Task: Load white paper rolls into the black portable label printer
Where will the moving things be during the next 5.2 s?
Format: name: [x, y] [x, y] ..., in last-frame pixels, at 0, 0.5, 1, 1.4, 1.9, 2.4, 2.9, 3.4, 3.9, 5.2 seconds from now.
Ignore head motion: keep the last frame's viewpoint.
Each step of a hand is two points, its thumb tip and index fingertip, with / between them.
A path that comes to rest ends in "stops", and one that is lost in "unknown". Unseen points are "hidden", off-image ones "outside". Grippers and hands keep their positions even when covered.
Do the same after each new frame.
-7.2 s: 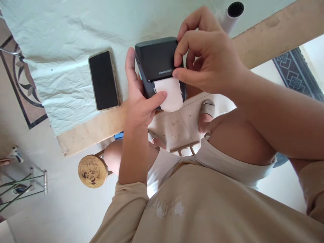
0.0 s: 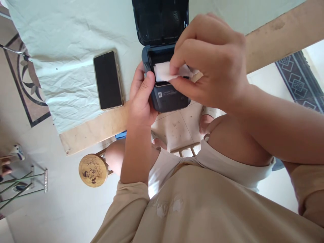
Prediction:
white paper roll with wide black core: [170, 72] [170, 82] [171, 84] [172, 86] [173, 98] [172, 103] [172, 101] [172, 97] [170, 100] [167, 72]
left hand: [147, 67]/[156, 67] [167, 84]/[158, 63] [166, 86]/[158, 61] [169, 87]/[155, 60] [169, 91]/[158, 65] [157, 77]/[160, 69] [156, 78]/[159, 64] [136, 66]/[162, 67] [141, 66]/[156, 69] [143, 61]/[160, 67]
right hand: [175, 70]/[174, 74] [179, 78]/[173, 70] [195, 34]/outside [190, 69]/[181, 57] [183, 78]/[177, 74] [178, 86]/[164, 53] [176, 85]/[165, 54] [176, 78]/[164, 48] [174, 88]/[158, 47] [191, 32]/[180, 42]

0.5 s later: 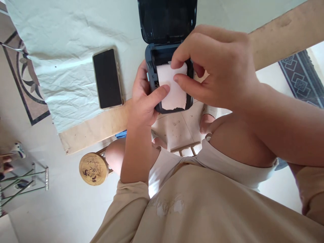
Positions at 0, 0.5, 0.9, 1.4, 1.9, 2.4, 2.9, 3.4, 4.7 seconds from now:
white paper roll with wide black core: [171, 81] [173, 83] [173, 85] [174, 97] [173, 102] [173, 100] [173, 97] [171, 99] [168, 70]
left hand: [168, 83]/[159, 61] [167, 85]/[159, 59] [170, 86]/[156, 58] [170, 90]/[159, 63] [159, 76]/[161, 67] [157, 76]/[160, 62] [136, 64]/[163, 65] [142, 64]/[157, 67] [143, 59]/[161, 65]
right hand: [180, 77]/[174, 68] [199, 30]/outside [193, 67]/[183, 55] [185, 77]/[179, 73] [179, 85]/[165, 50] [178, 84]/[166, 52] [178, 77]/[165, 45] [175, 87]/[159, 44] [194, 28]/[183, 39]

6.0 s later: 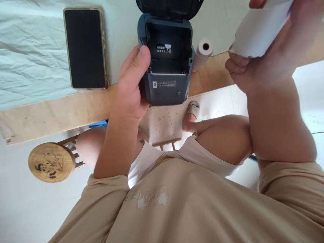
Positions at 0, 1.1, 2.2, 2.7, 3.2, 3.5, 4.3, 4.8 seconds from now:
black portable label printer: [165, 57] [164, 54] [163, 51] [163, 48] [161, 48] [164, 50] [165, 56] [165, 58]
white paper roll with narrow core: [202, 54] [202, 54] outside [172, 48] [161, 61] [167, 64] [169, 83] [167, 91]
left hand: [147, 31]/[161, 52] [121, 38]/[153, 45] [146, 39]/[159, 46] [150, 43]/[157, 43] [158, 55]/[154, 46] [168, 69]/[157, 43] [167, 77]/[153, 44] unknown

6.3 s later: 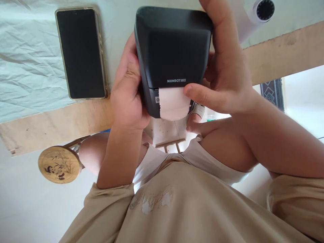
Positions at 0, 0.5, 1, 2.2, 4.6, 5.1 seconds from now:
black portable label printer: [172, 62] [179, 60] [179, 64] [166, 63] stops
white paper roll with narrow core: [174, 102] [184, 71] [182, 77] [229, 27] [212, 52] [212, 52]
white paper roll with wide black core: [252, 17] hidden hidden hidden [283, 14] [274, 10]
left hand: [130, 49]/[159, 44] [155, 45]/[175, 37] [167, 50]/[182, 43] [142, 43]/[154, 46] [151, 42]/[159, 37] [146, 45]/[155, 39]

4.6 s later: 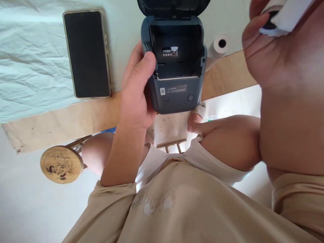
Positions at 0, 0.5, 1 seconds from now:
white paper roll with wide black core: [285, 15] [276, 11] [193, 43]
right hand: outside outside [201, 61]/[192, 47]

